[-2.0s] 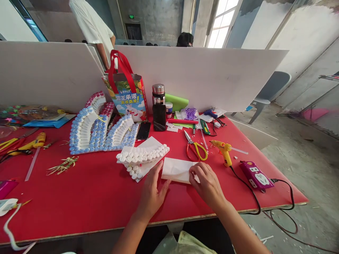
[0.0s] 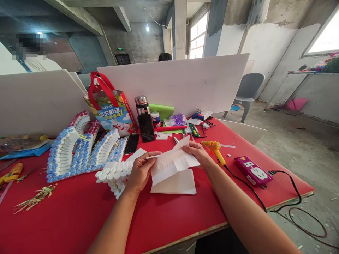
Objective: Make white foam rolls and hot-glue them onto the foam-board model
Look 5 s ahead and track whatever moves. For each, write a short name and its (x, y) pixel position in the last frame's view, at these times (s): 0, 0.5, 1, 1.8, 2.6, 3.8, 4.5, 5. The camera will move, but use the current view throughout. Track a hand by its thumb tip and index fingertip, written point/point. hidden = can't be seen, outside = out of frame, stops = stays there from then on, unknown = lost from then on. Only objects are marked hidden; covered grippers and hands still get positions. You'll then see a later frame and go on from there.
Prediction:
thin white foam sheet: (173, 161) (173, 162) (172, 163) (167, 157) (168, 156) (170, 158) (175, 176) (174, 174)
left hand: (157, 158)/(159, 153) (156, 159)/(159, 156) (157, 158)/(158, 159) (156, 155)/(157, 154) (164, 159)/(162, 153) (158, 161)/(159, 159) (164, 158)/(177, 172) (177, 178)/(180, 187)
right hand: (183, 148)/(182, 147) (184, 148)/(184, 148) (185, 146)/(184, 149) (179, 152)/(178, 149) (177, 155)/(175, 152) (185, 154)/(181, 153) (189, 161)/(188, 163) (188, 162)/(183, 162)

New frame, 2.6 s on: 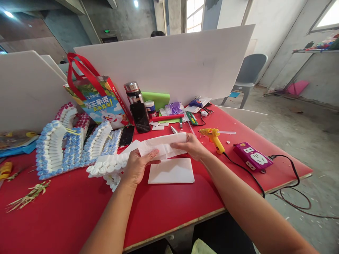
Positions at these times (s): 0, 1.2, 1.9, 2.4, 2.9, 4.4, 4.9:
thin white foam sheet: (163, 147) (165, 148) (171, 166) (170, 165) (167, 156) (158, 143) (156, 141)
scissors with red and yellow handles: (174, 131) (174, 131) (174, 131) (174, 131) (174, 131) (181, 140) (194, 167)
left hand: (158, 150)/(156, 144) (151, 153)/(153, 150) (157, 149)/(173, 163) (172, 169)/(177, 177) (173, 163)/(174, 163) (160, 150)/(161, 153) (158, 148)/(160, 150)
right hand: (172, 145)/(171, 142) (180, 144)/(177, 143) (185, 150)/(184, 153) (184, 152)/(178, 152) (171, 145)/(175, 141) (185, 147)/(185, 138) (194, 176)/(189, 166)

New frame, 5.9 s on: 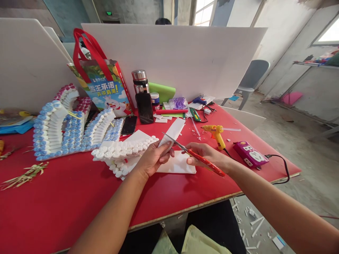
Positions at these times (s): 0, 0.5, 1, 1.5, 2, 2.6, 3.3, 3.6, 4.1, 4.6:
scissors with red and yellow handles: (193, 154) (195, 154) (199, 148) (197, 143) (205, 152) (200, 149) (205, 151) stops
left hand: (172, 141)/(173, 147) (171, 142)/(173, 147) (170, 141)/(171, 144) (173, 143)/(168, 151) (176, 158)/(177, 147) (173, 157)/(177, 152) (171, 151)/(175, 149) (168, 142)/(172, 141) (168, 143)/(172, 141) (167, 142)/(169, 139)
right hand: (186, 162)/(185, 157) (188, 163)/(189, 159) (190, 152)/(194, 154) (186, 142)/(195, 147) (205, 157)/(209, 157) (202, 152)/(205, 149) (176, 170)/(179, 165) (177, 173)/(178, 166) (179, 164)/(178, 166) (178, 166)/(179, 168)

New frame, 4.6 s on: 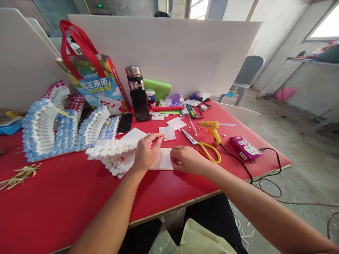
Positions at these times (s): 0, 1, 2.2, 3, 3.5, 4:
thin white foam sheet: (165, 159) (168, 142) (174, 134) (170, 123) (166, 125) (167, 128)
left hand: (163, 138)/(165, 135) (155, 137)/(156, 127) (161, 133)/(155, 120) (156, 135)/(154, 125) (154, 132)/(152, 128) (154, 132)/(156, 126)
right hand: (175, 162)/(176, 164) (179, 124)/(182, 127) (190, 118)/(185, 118) (183, 126)/(180, 120) (182, 125)/(180, 124) (182, 127)/(181, 123)

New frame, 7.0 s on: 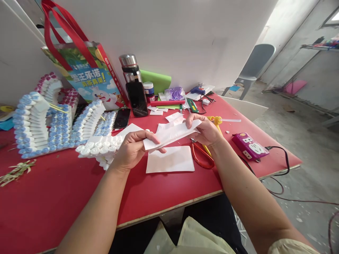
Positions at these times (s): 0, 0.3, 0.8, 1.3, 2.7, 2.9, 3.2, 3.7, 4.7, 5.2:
thin white foam sheet: (171, 135) (173, 140) (171, 152) (167, 142) (158, 130) (158, 130) (162, 132) (166, 134) (166, 136) (156, 138)
scissors with red and yellow handles: (201, 152) (201, 152) (201, 152) (201, 152) (204, 141) (201, 143) (190, 150) (185, 150) (186, 150) (197, 142)
left hand: (154, 142)/(157, 142) (150, 140)/(158, 146) (173, 151)/(176, 162) (168, 147)/(168, 151) (161, 137)/(161, 140) (161, 136)/(161, 139) (164, 138)/(164, 141) (166, 142)/(167, 143) (166, 143)/(166, 145) (150, 126)/(164, 130)
right hand: (190, 126)/(191, 127) (191, 131)/(191, 133) (186, 139)/(184, 142) (179, 121)/(175, 121) (201, 149)/(199, 139) (198, 153)/(196, 145) (189, 160)/(188, 152) (183, 159)/(182, 151) (181, 160)/(185, 153) (194, 145)/(199, 143)

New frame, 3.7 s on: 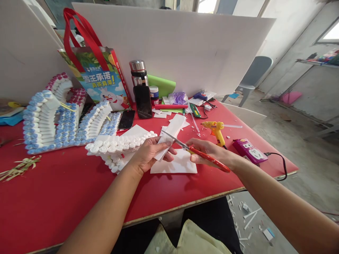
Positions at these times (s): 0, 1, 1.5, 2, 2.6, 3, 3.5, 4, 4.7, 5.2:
stack of white foam sheets: (174, 163) (174, 163) (174, 163) (174, 163) (174, 166) (191, 114) (177, 100) (180, 103) stops
thin white foam sheet: (169, 136) (169, 138) (160, 140) (160, 135) (154, 131) (155, 133) (165, 135) (168, 139) (171, 143) (171, 143)
scissors with red and yellow handles: (193, 150) (194, 151) (201, 145) (198, 143) (198, 149) stops
black smartphone: (143, 102) (143, 102) (143, 102) (143, 102) (143, 102) (143, 102) (143, 102) (142, 102) (147, 101) (171, 121)
left hand: (173, 143)/(173, 144) (172, 144)/(172, 146) (158, 127)/(170, 132) (153, 128)/(162, 125) (143, 124)/(153, 120) (147, 126)/(153, 130) (167, 138)/(171, 134) (166, 140)/(161, 125) (161, 137)/(166, 134) (170, 138)/(162, 121)
right hand: (189, 159)/(187, 153) (187, 161)/(190, 154) (198, 148)/(202, 146) (201, 150)/(205, 148) (179, 172)/(177, 157) (197, 118)/(194, 119) (172, 101)/(172, 101) (149, 104)/(151, 101) (152, 101)/(153, 103) (181, 118)/(180, 123)

